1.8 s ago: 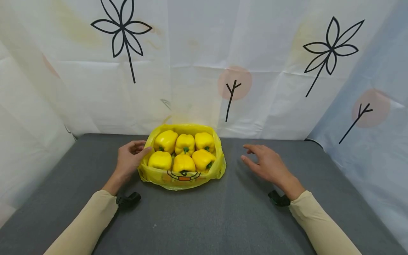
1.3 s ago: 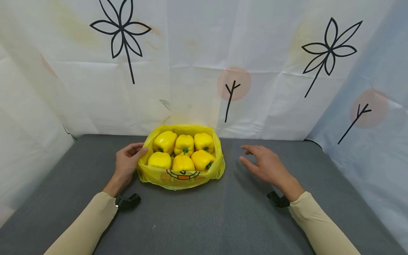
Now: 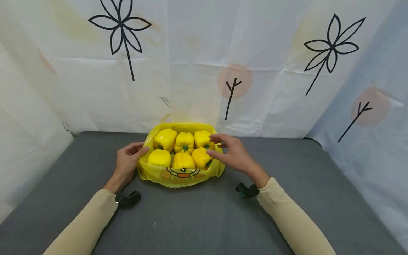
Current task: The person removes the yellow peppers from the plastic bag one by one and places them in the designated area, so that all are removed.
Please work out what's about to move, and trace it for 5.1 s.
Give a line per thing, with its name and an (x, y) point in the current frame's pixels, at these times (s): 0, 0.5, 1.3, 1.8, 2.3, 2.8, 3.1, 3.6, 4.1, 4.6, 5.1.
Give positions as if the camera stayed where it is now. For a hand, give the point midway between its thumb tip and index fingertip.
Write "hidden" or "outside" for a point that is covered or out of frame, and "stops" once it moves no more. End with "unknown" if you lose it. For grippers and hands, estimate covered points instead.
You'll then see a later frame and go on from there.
yellow bell pepper: (202, 158) (202, 158) (205, 158) (206, 160) (206, 158) (218, 142) (230, 136) (237, 142) stops
right hand: (207, 145) (204, 153) (203, 157) (203, 160) (204, 158) (216, 140) (229, 133) (236, 137) (236, 139) (236, 139) (238, 136)

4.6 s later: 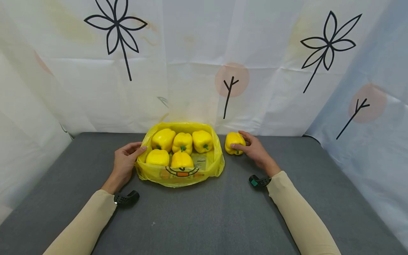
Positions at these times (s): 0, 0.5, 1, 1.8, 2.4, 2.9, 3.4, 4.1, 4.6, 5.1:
right hand: (235, 138) (236, 135) (237, 131) (226, 131) (209, 131) (197, 131) (191, 139) (185, 154) (183, 158) (181, 161)

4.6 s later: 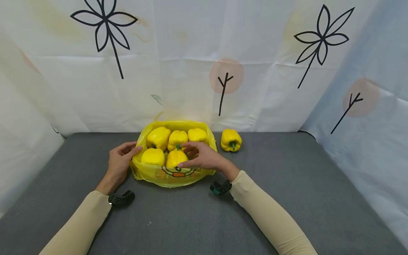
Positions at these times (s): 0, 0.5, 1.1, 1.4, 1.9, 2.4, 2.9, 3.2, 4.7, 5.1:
yellow bell pepper: (177, 159) (177, 160) (177, 161) (176, 162) (178, 159) (181, 151) (190, 144) (204, 137) (253, 132) (254, 138)
right hand: (178, 157) (177, 159) (177, 161) (176, 162) (177, 158) (182, 147) (191, 140) (205, 134) (255, 127) (255, 132)

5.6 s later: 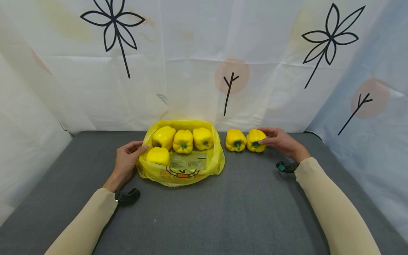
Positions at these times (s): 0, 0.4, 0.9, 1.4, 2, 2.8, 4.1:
right hand: (258, 135) (256, 134) (256, 133) (258, 132) (263, 129) (260, 125) (235, 128)

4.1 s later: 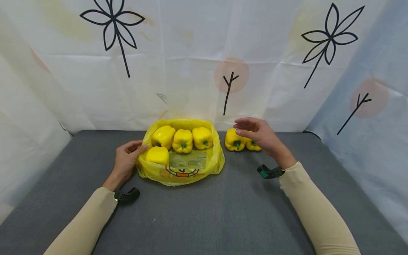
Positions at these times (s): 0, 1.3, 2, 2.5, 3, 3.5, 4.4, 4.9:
right hand: (235, 127) (207, 133) (193, 136) (181, 139) (172, 141) (166, 147) (163, 152) (161, 154)

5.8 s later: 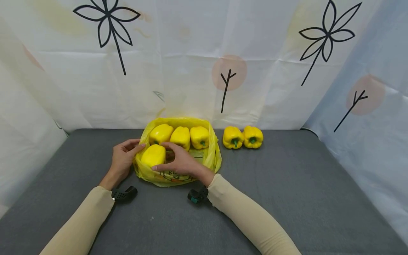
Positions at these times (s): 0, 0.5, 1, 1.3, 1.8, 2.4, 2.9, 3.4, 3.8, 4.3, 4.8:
yellow bell pepper: (154, 156) (154, 155) (158, 151) (159, 150) (162, 145) (170, 141) (185, 138) (203, 135) (218, 134) (237, 128) (254, 125)
right hand: (155, 155) (156, 154) (160, 148) (161, 146) (164, 141) (172, 138) (189, 135) (207, 132) (222, 130) (242, 124) (259, 121)

